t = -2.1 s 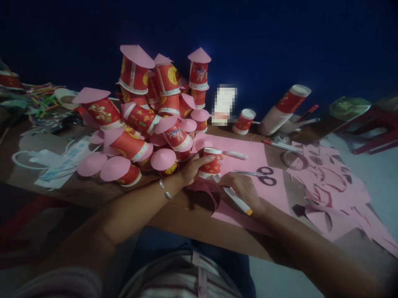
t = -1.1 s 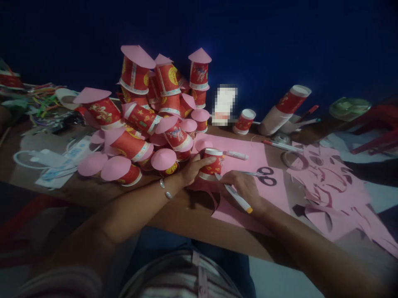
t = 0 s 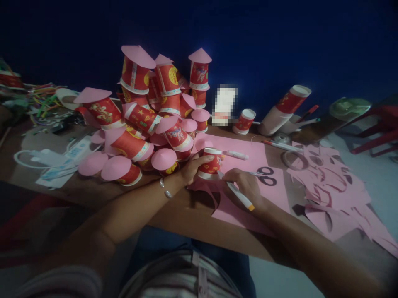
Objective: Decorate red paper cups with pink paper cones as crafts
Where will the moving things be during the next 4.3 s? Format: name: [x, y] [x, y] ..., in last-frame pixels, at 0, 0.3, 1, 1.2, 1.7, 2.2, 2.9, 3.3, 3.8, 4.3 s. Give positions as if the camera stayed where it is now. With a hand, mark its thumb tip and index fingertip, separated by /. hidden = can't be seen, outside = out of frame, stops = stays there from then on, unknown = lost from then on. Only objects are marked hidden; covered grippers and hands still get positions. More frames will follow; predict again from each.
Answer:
white marker with yellow end: [239, 195] [239, 196] [238, 197] [238, 198] [236, 200] [239, 204] [237, 205] [236, 204] stops
right hand: [225, 180]/[223, 183] [223, 181]/[223, 184] [222, 182]/[223, 186] [222, 183]/[223, 187] [220, 184]/[221, 188] [220, 186]/[221, 191] [218, 188]/[220, 192] [218, 187]/[219, 191] [217, 188]/[219, 190] [220, 186]/[220, 190]

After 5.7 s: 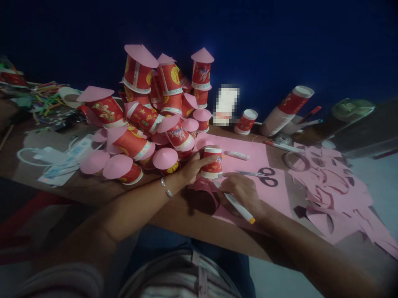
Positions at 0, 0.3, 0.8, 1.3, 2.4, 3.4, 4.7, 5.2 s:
white marker with yellow end: [238, 207] [237, 204] [239, 203] [239, 199] [239, 198] [237, 200] [238, 197] [239, 196]
right hand: [219, 190]/[220, 195] [219, 189]/[219, 194] [221, 187]/[221, 191] [222, 184]/[223, 188] [224, 183]/[223, 187] [221, 185]/[222, 190] [222, 183]/[223, 187] [224, 180]/[224, 185]

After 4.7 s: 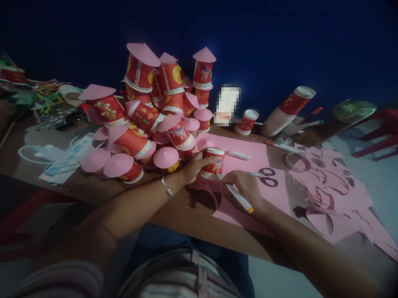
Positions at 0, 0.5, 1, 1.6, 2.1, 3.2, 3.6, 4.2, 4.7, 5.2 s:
right hand: [223, 183]/[223, 187] [225, 180]/[225, 184] [224, 182]/[224, 186] [224, 182]/[225, 187] [223, 183]/[224, 189] [221, 185]/[222, 191] [221, 185]/[223, 191] [220, 185]/[220, 189] [219, 190]/[220, 192] [222, 185]/[222, 191]

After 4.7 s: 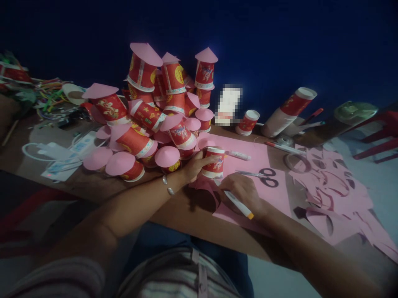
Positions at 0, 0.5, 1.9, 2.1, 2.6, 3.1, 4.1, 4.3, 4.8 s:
white marker with yellow end: [238, 204] [237, 200] [239, 204] [237, 204] [241, 200] [240, 198] [239, 195] stops
right hand: [219, 189]/[220, 191] [222, 185]/[222, 190] [221, 192]/[220, 195] [220, 192]/[218, 196] [224, 183]/[224, 186] stops

